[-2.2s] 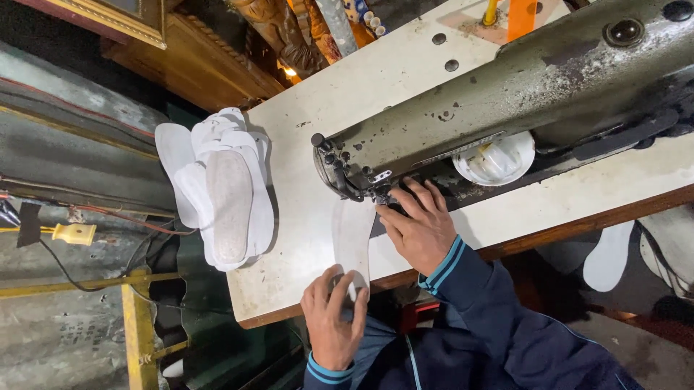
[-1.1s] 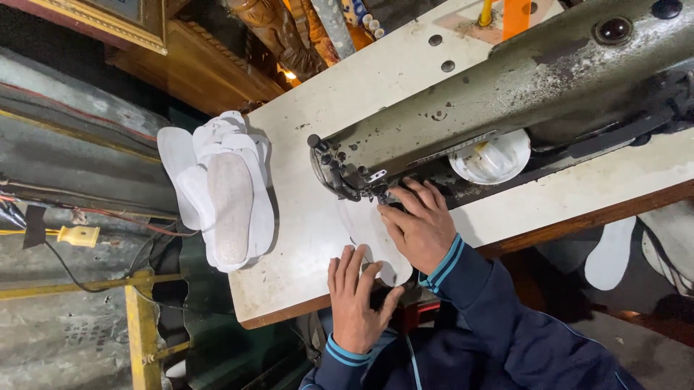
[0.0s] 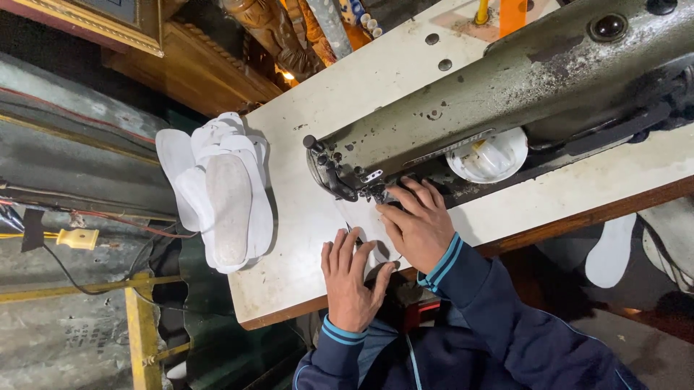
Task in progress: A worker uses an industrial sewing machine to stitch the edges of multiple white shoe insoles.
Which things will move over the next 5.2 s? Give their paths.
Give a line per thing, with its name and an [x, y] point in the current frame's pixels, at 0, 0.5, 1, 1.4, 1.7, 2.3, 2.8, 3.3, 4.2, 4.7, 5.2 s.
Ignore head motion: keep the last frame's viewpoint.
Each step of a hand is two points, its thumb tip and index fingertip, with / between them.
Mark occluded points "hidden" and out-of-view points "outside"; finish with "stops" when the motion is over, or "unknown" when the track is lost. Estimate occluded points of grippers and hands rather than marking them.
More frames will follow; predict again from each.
white shoe insole: [363, 217] [362, 212] [363, 209] [363, 207] [360, 204] [358, 197] [352, 185] [338, 186] [345, 225] [363, 239] [375, 243]
left hand: [392, 264]/[375, 245] [387, 253]/[368, 235] [376, 243]/[360, 223] [372, 236]/[356, 216] [367, 231]/[353, 210] [345, 206]/[341, 184] [347, 198]/[341, 175] [347, 209]/[333, 200] [364, 248]/[347, 224] [381, 272]/[361, 253] [402, 294]/[378, 264]

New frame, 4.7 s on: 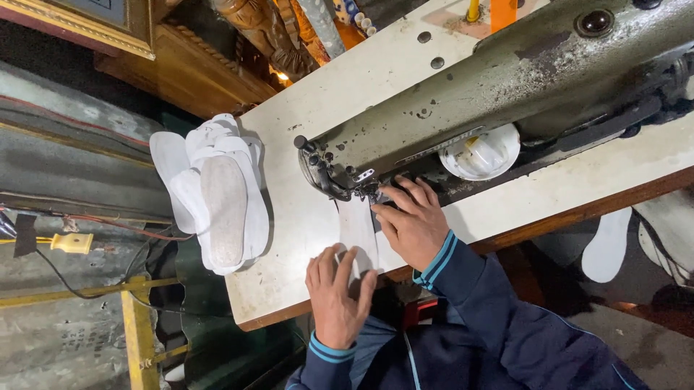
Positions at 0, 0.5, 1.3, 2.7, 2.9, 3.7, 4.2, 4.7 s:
white shoe insole: [358, 238] [370, 242] [368, 233] [356, 216] [357, 215] [356, 211] [356, 202] [355, 202]
left hand: [376, 271]/[355, 252] [397, 293]/[372, 263] [393, 283]/[373, 258] [363, 259]/[352, 238] [361, 257]/[351, 235] [361, 247]/[350, 225] [339, 206]/[337, 191] [337, 204]/[336, 183]

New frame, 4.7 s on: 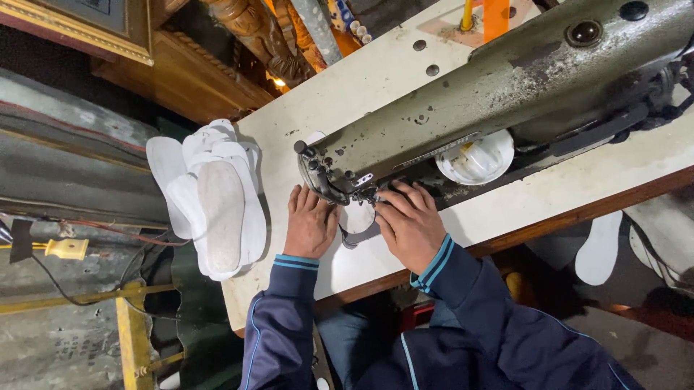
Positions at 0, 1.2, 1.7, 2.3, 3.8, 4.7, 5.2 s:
white shoe insole: [352, 207] [315, 195] [313, 215] [327, 226] [358, 237] [355, 225] [355, 221]
left hand: [335, 209]/[334, 189] [336, 217]/[324, 199] [335, 231]/[325, 212] [346, 255]/[334, 235] [392, 289]/[375, 266] [397, 270]/[380, 252] [387, 260]/[373, 243]

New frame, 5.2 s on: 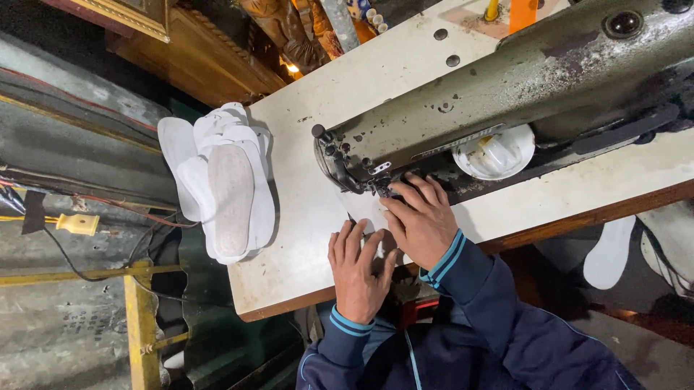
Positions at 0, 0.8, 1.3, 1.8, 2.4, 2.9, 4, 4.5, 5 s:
white shoe insole: [364, 210] [365, 206] [366, 203] [367, 199] [359, 190] [341, 179] [323, 220] [347, 236] [352, 237]
white shoe insole: [612, 248] [612, 248] [612, 248] [612, 248] [612, 248] [612, 248] [608, 247] [621, 268] [567, 267]
left hand: [395, 251]/[382, 234] [383, 237]/[372, 220] [371, 228]/[363, 210] [366, 219]/[360, 202] [357, 210]/[348, 180] [361, 210]/[348, 194] [353, 245]/[331, 226] [373, 286]/[352, 268] [384, 301]/[363, 267]
right hand: [387, 213]/[383, 199] [387, 212]/[385, 201] [387, 212]/[383, 202] [388, 212]/[383, 202] [386, 212]/[383, 202] [392, 220]/[386, 210] [572, 286]/[596, 260] [589, 294]/[593, 280] unknown

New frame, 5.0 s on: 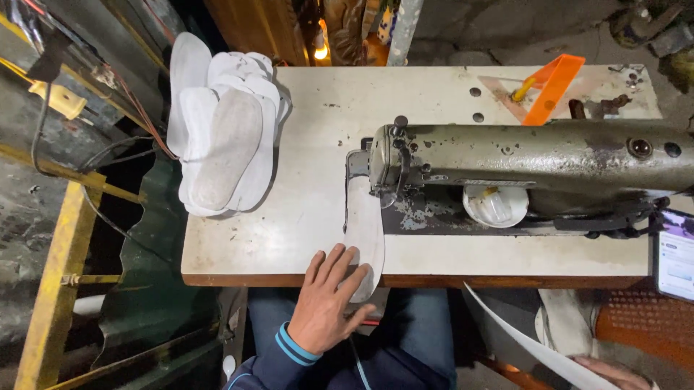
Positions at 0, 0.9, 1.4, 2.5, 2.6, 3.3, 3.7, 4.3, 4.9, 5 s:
white shoe insole: [363, 235] [367, 225] [371, 223] [372, 211] [372, 213] [374, 206] [372, 202] [371, 184] [373, 162] [373, 162]
white shoe insole: [505, 321] [421, 277] [424, 307] [417, 312] [419, 311] [416, 310] [408, 304] [395, 289] [391, 277] [386, 276]
left hand: [374, 306]/[367, 267] [360, 289]/[358, 256] [366, 282]/[363, 255] [360, 262]/[361, 235] [359, 258]/[362, 232] [363, 249]/[363, 223] [361, 240]/[361, 215] [358, 225]/[358, 202] [365, 218]/[356, 192] [365, 216]/[356, 190]

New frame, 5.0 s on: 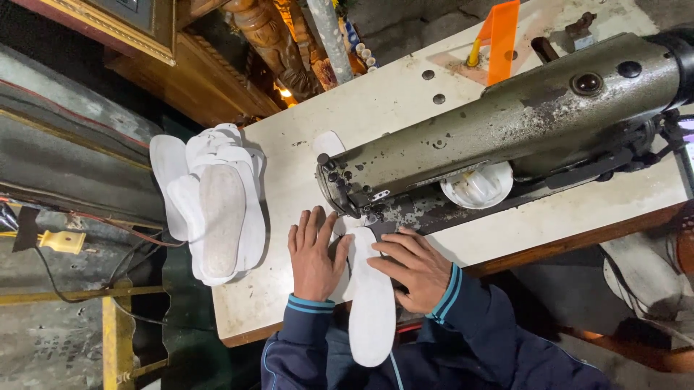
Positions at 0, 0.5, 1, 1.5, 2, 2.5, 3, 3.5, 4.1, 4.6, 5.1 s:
white shoe insole: [340, 184] [332, 173] [329, 166] [303, 177] [309, 196] [305, 200] [231, 202] stops
white shoe insole: [372, 295] [366, 282] [369, 273] [365, 265] [354, 257] [355, 250] [356, 243] [354, 236] [356, 227] [355, 228] [352, 223]
left hand: [350, 237]/[335, 215] [349, 226]/[331, 210] [347, 218]/[328, 203] [327, 217]/[306, 208] [316, 239]/[288, 224] [283, 242]/[273, 219] [242, 236]/[226, 224] [240, 228]/[185, 224] [244, 232]/[195, 222] [362, 275]/[351, 240] [336, 228]/[334, 211]
right hand: [398, 281]/[371, 265] [398, 277]/[371, 257] [402, 269]/[372, 244] [392, 280]/[375, 252] [376, 286]/[371, 256] [369, 302]/[371, 256] [370, 290]/[374, 251] [369, 287]/[372, 251] [370, 281]/[370, 246] [369, 270]/[370, 242] [368, 266]/[367, 243]

